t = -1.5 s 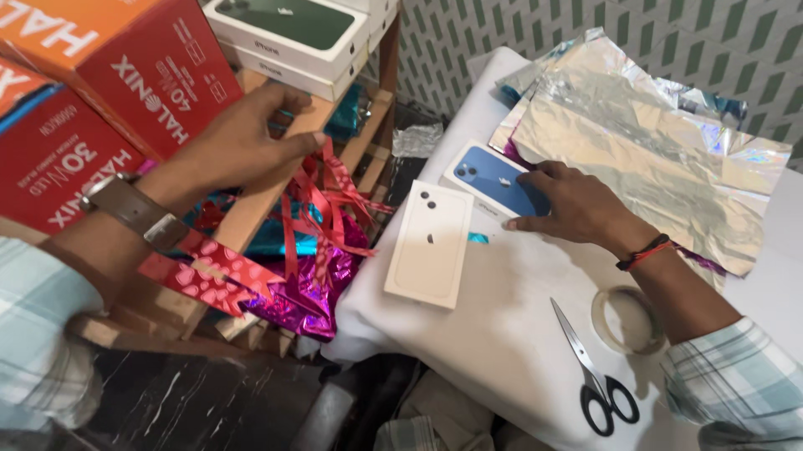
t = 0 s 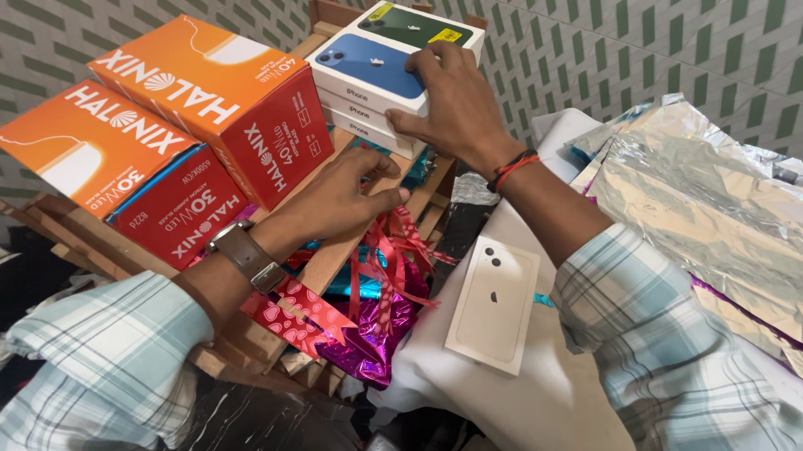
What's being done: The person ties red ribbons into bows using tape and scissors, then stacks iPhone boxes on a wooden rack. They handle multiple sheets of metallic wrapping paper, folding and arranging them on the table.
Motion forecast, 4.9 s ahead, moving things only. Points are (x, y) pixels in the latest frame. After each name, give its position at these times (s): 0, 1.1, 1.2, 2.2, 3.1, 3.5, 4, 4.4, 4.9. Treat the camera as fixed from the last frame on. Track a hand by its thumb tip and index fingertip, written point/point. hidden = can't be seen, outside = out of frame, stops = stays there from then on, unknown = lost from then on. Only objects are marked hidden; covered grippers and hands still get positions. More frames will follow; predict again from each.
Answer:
blue iPhone box: (370, 71) (393, 75) stops
white iPhone box: (493, 302) (504, 288) (506, 292) (449, 4) (440, 48) stops
roll of clear tape: (723, 414) (723, 414) (723, 414) (723, 414) (723, 414) (723, 414) (723, 414) (728, 414) (764, 424)
small blue foil scrap: (543, 301) (543, 301) (543, 301) (543, 301) (543, 301) (543, 301) (560, 290) hidden hidden
left hand: (404, 196)/(391, 172) (401, 198)/(386, 173) (401, 198)/(386, 174) (399, 194)/(388, 172) (415, 206)/(409, 178) (466, 288)/(452, 204) (582, 322)/(588, 300) (566, 288)/(568, 281) (504, 218)/(461, 191)
right hand: (392, 117)/(412, 60) (477, 360)/(486, 294) (486, 359)/(503, 289) (481, 62)/outside (639, 326)/(641, 301) (801, 427)/(795, 406) outside (779, 424)/(776, 413) outside

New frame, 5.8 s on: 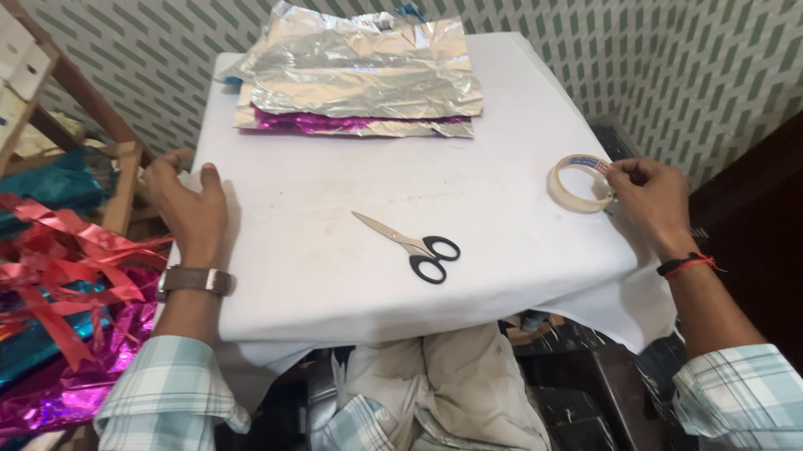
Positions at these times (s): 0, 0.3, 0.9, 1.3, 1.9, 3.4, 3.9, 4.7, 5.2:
black-handled scissors: (413, 247) (413, 247) (405, 241) (441, 234) (507, 178) (496, 181) stops
silver and magenta foil sheet: (364, 78) (364, 78) (364, 78) (364, 78) (364, 78) (366, 136) (365, 198) (341, 199) (335, 200)
silver and magenta foil sheet: hidden hidden hidden hidden hidden hidden (361, 89) (420, 88) (486, 38)
left hand: (210, 170)/(187, 159) (210, 169)/(192, 160) (233, 176)/(219, 167) (241, 173)/(227, 166) (281, 164)/(274, 150) (416, 251)/(410, 232) (380, 255)/(363, 210) (371, 268)/(343, 233) (370, 266)/(338, 232)
right hand: (615, 174)/(615, 170) (611, 173)/(621, 171) (402, 271)/(400, 212) (449, 253)/(437, 206) (503, 200)/(507, 176) (430, 109)/(430, 110) (419, 130)/(421, 139) (454, 120)/(461, 124) outside

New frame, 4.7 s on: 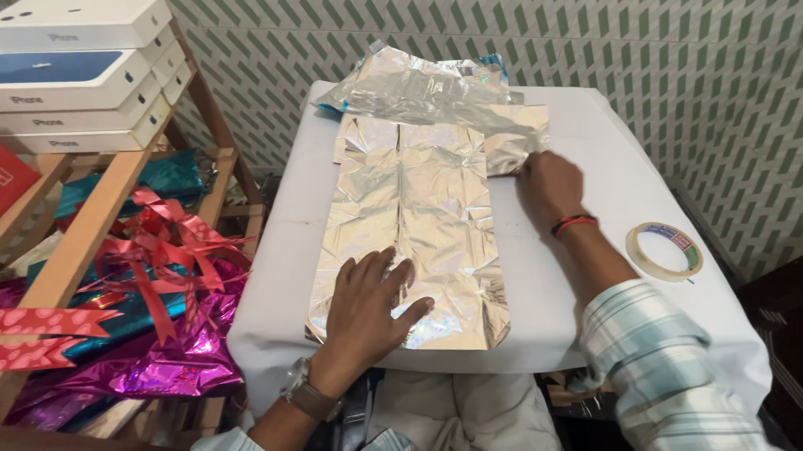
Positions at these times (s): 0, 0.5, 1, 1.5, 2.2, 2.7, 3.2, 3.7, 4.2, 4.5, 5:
silver and magenta foil sheet: (496, 135) (574, 100) (654, 154) (476, 187) (431, 228) (420, 232) (415, 234) (412, 236) (401, 325) stops
left hand: (430, 305)/(406, 264) (429, 302)/(401, 263) (433, 305)/(406, 263) (394, 284)/(388, 250) (359, 256)/(344, 235) (371, 273)/(351, 238) (363, 272)/(355, 248) (367, 274)/(350, 253) (366, 276)/(350, 246) (362, 278)/(351, 246) (356, 280)/(356, 250)
right hand: (524, 170)/(529, 174) (676, 68)/(678, 64) (595, 158)/(594, 150) (401, 274)/(388, 248) (420, 332)/(422, 285) (428, 380)/(422, 303) (448, 330)/(441, 276) (468, 253)/(465, 217) (503, 208)/(499, 191) (510, 195)/(516, 178) (492, 149)/(493, 138)

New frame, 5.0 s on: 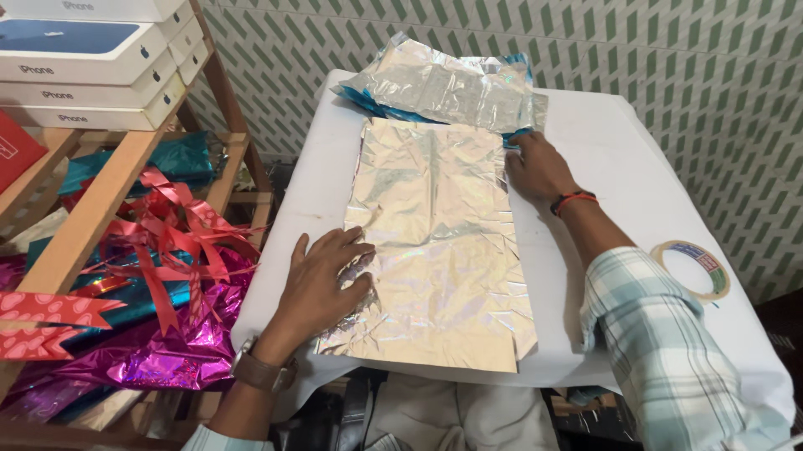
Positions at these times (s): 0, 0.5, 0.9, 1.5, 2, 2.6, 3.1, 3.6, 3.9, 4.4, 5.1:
silver and blue foil sheet: (442, 90) (442, 90) (429, 85) (440, 181) (424, 209) (429, 225) (429, 222) (429, 222) (429, 222) (429, 222) hidden
silver and blue foil sheet: hidden hidden hidden (433, 90) (433, 90) (433, 90) (433, 90) (435, 81) (480, 61) (470, 60) (431, 206)
left hand: (367, 281)/(369, 250) (375, 277)/(367, 248) (376, 277)/(368, 250) (375, 282)/(366, 252) (374, 287)/(366, 250) (342, 265)/(362, 239) (367, 260)/(362, 256) (373, 273)/(362, 256) (373, 276)/(360, 258) (370, 276)/(359, 257) (359, 279)/(355, 236)
right hand: (511, 154)/(512, 143) (507, 124)/(504, 123) (516, 86)/(503, 71) (435, 325)/(427, 251) (471, 302)/(471, 253) (503, 220)/(500, 200) (508, 145)/(499, 138) (513, 93)/(508, 75) (567, 39)/outside (488, 189)/(496, 147) (458, 321)/(441, 300)

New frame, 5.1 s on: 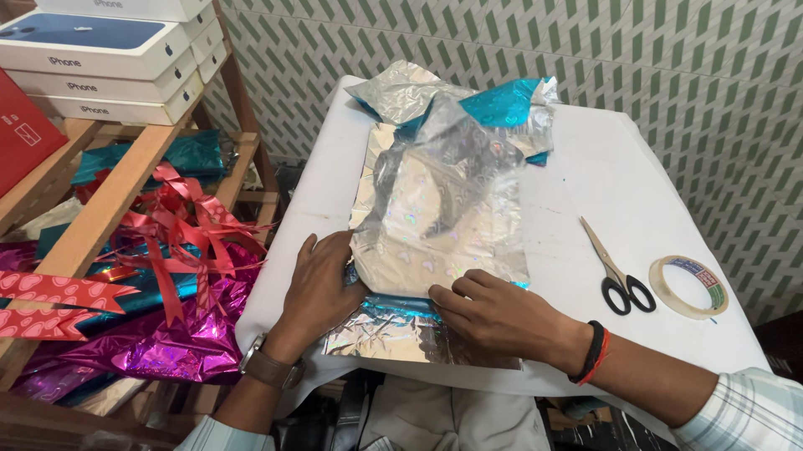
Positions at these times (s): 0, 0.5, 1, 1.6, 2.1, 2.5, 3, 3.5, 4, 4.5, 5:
silver and blue foil sheet: (442, 207) (450, 225) (447, 225) (447, 225) (447, 225) (447, 225) (447, 225) hidden hidden hidden hidden
silver and blue foil sheet: (502, 110) (502, 110) (482, 115) (622, 54) (572, 101) (483, 209) (479, 230) (462, 217) (445, 238) (456, 233) (456, 233)
left hand: (366, 277)/(364, 234) (388, 278)/(383, 252) (391, 286)/(384, 273) (388, 288)/(381, 277) (386, 289)/(382, 275) (376, 289)/(379, 268) (375, 293)/(380, 238) (387, 290)/(374, 231) (363, 315)/(394, 246) (393, 281)/(389, 257) (398, 287)/(390, 257)
right hand: (463, 323)/(447, 302) (451, 330)/(428, 315) (513, 124)/(508, 127) outside (546, 102)/(529, 45) (410, 298)/(375, 273) (442, 330)/(421, 259) (478, 290)/(460, 268) (447, 339)/(441, 279) (512, 133)/(512, 124) (498, 130)/(501, 130)

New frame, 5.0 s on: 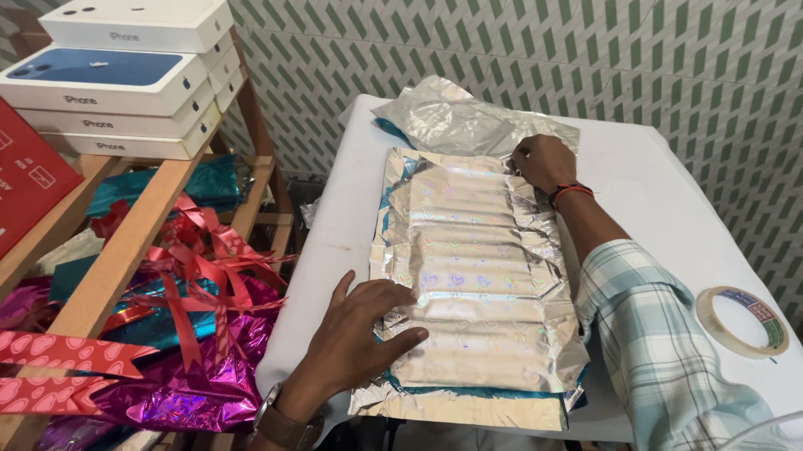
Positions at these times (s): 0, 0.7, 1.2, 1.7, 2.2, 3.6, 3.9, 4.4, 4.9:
silver and blue foil sheet: (474, 125) (503, 105) (517, 258) (487, 288) (549, 235) (549, 235) (549, 235) (549, 235) hidden
silver and purple foil sheet: hidden (492, 160) (492, 160) (492, 160) (484, 141) (484, 307) (482, 296) (486, 293) (471, 289)
left hand: (421, 337)/(411, 303) (422, 339)/(410, 310) (414, 339)/(406, 302) (403, 315)/(402, 286) (418, 329)/(401, 318) (393, 306)/(382, 284) (468, 332)/(452, 304) (464, 329)/(436, 272) (467, 329)/(439, 271)
right hand: (517, 156)/(520, 155) (560, 173)/(569, 147) (504, 349)/(482, 320) (546, 228)/(548, 218) (558, 183)/(559, 182) (493, 298)/(486, 278) (479, 315)/(473, 267) (428, 249)/(418, 220) (448, 193)/(459, 158)

